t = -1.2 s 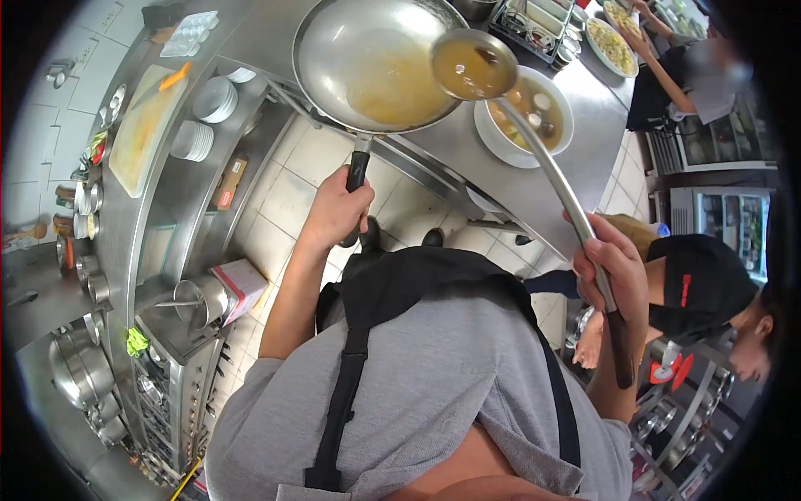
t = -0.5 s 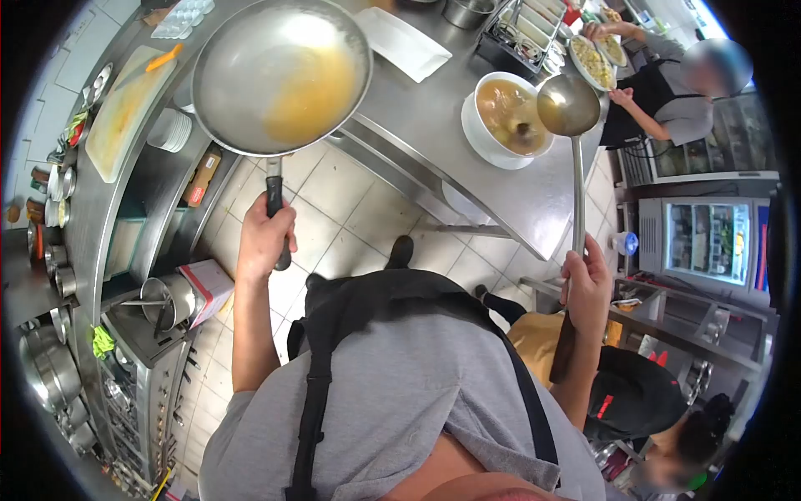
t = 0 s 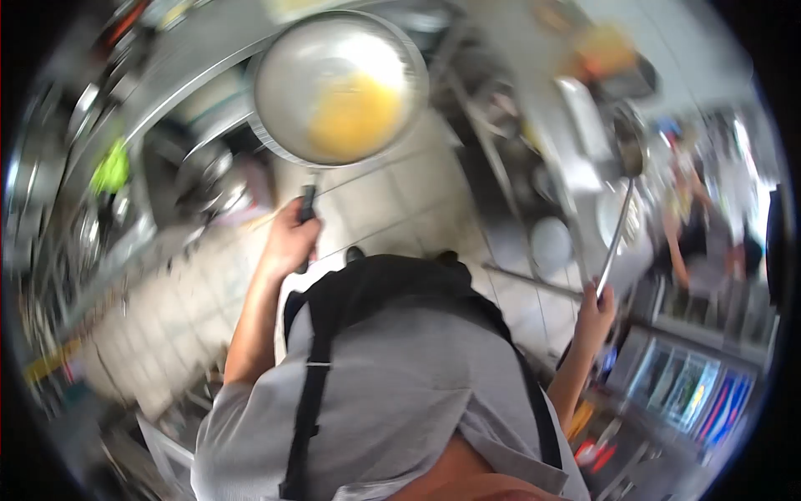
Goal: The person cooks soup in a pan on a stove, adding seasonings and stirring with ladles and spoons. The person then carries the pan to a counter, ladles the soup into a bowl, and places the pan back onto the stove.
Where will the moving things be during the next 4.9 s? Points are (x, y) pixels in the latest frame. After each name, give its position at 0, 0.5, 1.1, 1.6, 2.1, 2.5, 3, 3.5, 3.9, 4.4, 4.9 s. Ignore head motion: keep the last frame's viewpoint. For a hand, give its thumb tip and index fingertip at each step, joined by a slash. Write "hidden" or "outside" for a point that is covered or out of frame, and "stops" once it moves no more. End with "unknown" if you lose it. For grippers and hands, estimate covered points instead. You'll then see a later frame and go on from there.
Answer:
steel frying pan with black handle: (338, 90) (154, 244) (123, 342) (108, 370) (84, 361) (62, 347) hidden hidden hidden hidden (24, 296)
long-handled steel ladle: (630, 145) (267, 139) (97, 224) (110, 212) (122, 202) stops
small steel bowl: (88, 238) (88, 238) (88, 238) (94, 234) (70, 123) (88, 103) (88, 103) (88, 103) (88, 103) (88, 103) hidden
left hand: (317, 221)/(315, 221) (207, 312)/(208, 313) (164, 349)/(166, 350) (140, 384)/(140, 383) (112, 382)/(112, 381) (85, 369)/(86, 369) (38, 350)/(40, 350) unknown
right hand: (590, 283)/(594, 282) (335, 190)/(341, 193) (99, 184)/(94, 184) (99, 226)/(105, 220) (68, 140)/(69, 145) (43, 207)/(46, 207) (73, 273)/(76, 271) (70, 284)/(73, 279) (76, 300)/(78, 296) (78, 306)/(81, 302) (88, 310)/(90, 306)

